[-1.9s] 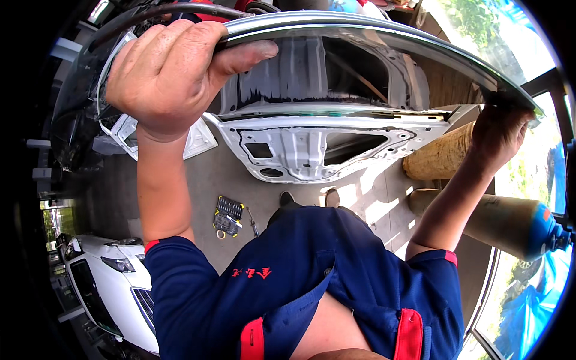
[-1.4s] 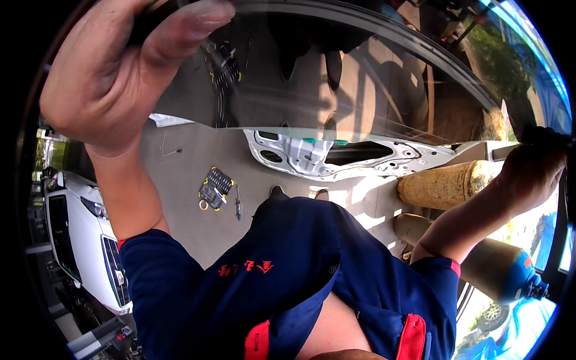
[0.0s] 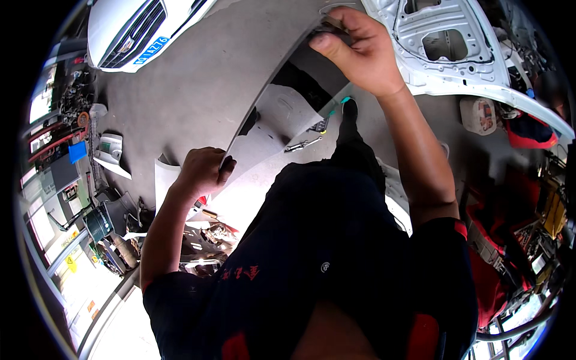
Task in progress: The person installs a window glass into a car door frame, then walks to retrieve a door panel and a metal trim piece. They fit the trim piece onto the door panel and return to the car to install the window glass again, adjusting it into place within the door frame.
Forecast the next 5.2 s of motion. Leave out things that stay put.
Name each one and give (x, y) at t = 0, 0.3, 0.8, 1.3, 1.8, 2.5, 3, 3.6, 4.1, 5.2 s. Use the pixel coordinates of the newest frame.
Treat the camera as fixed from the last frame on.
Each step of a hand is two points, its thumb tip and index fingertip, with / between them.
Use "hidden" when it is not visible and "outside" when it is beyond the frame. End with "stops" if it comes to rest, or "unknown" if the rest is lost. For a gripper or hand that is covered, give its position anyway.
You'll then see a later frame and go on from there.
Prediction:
tinted car window glass: (284, 106) (256, 34) (241, 13) outside outside hidden hidden hidden hidden hidden
left hand: (232, 163)/(221, 170) (218, 85)/(209, 99) (222, 32)/(215, 43) outside outside unknown
right hand: (305, 43)/(311, 31) outside (415, 24)/(414, 25) outside outside unknown

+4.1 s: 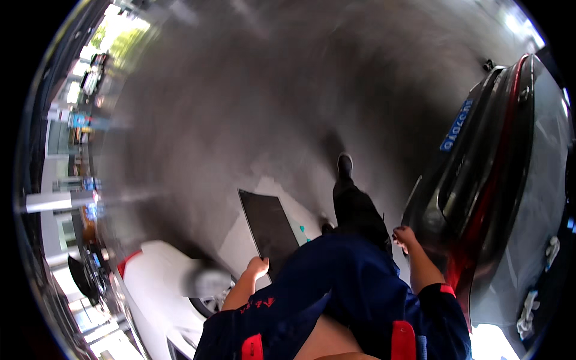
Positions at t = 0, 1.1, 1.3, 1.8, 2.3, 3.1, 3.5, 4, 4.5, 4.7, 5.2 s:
tinted car window glass: (271, 232) (307, 11) outside outside outside outside outside outside outside outside hidden
left hand: (267, 258)/(263, 265) (294, 16)/(285, 23) outside/(299, 3) outside outside outside outside outside outside unknown
right hand: (395, 232)/(392, 232) (402, 62)/(401, 63) (405, 31)/(405, 33) outside outside outside outside outside unknown

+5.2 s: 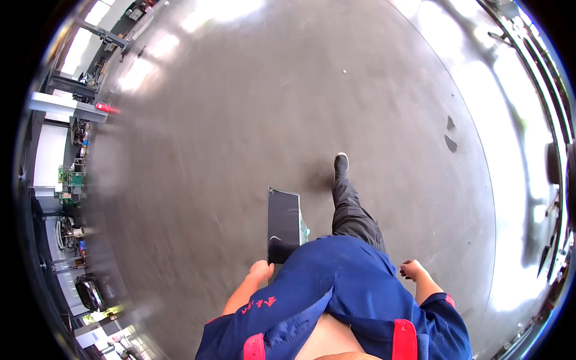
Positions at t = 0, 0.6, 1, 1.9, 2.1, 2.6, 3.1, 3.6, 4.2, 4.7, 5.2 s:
tinted car window glass: (285, 229) (265, 115) (262, 67) (260, 6) (258, 0) outside outside outside outside outside outside
left hand: (274, 260)/(266, 265) (255, 143)/(249, 152) (249, 82)/(243, 90) (251, 9)/(246, 15) (250, 2)/(245, 8) outside outside outside outside outside outside
right hand: (402, 260)/(401, 262) (379, 61)/(380, 66) (374, 95)/(375, 100) outside/(338, 2) outside outside outside outside outside outside outside

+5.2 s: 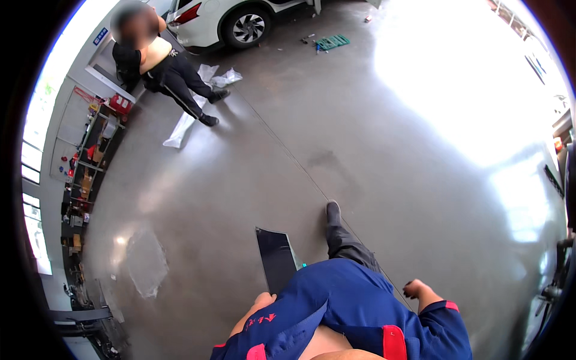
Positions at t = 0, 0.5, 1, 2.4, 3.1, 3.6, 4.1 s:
tinted car window glass: (276, 262) (256, 164) (258, 62) outside outside outside outside
left hand: (275, 296)/(269, 301) (249, 188)/(243, 197) (248, 65)/(242, 72) outside outside outside outside
right hand: (403, 286)/(403, 291) (355, 91)/(356, 94) (350, 99)/(351, 104) (284, 14)/(284, 16) outside outside outside

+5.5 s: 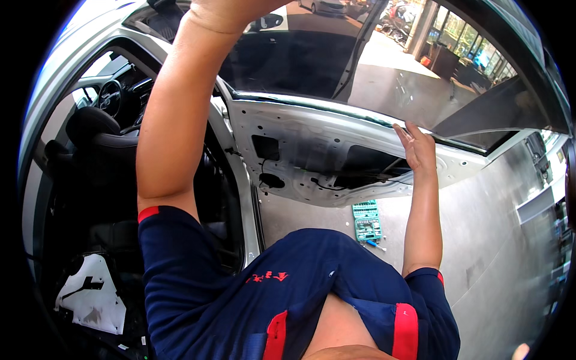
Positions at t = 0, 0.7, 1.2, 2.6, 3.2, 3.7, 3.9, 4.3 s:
tinted car window glass: (369, 63) (377, 71) (380, 73) (349, 88) (347, 89) (341, 78) (348, 76) (354, 70)
left hand: outside outside outside (352, 25)/(326, 11) (307, 10)/(292, 9) (310, 12)/(291, 9) (283, 17)/(280, 11) (285, 13)/(279, 6)
right hand: (409, 122)/(405, 122) (419, 127)/(413, 135) (429, 137)/(425, 143) (390, 48)/(404, 47) (388, 43)/(404, 40) (388, 44)/(398, 39) (390, 40)/(404, 38) (388, 38)/(402, 36)

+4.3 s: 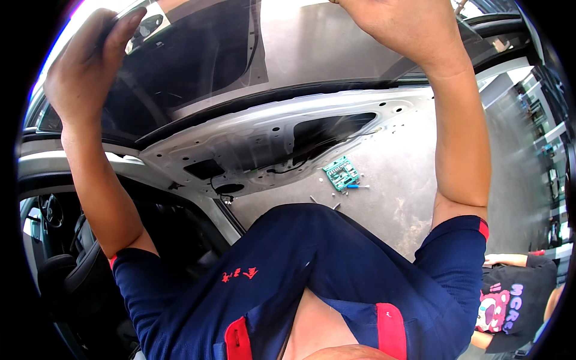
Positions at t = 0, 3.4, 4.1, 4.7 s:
tinted car window glass: (265, 52) (211, 91) (205, 84) (202, 84)
left hand: (126, 27)/(115, 24) (218, 128)/(222, 127) (221, 149)/(224, 147) (221, 149)/(225, 148)
right hand: outside outside (316, 50)/(326, 40) (308, 56)/(323, 45)

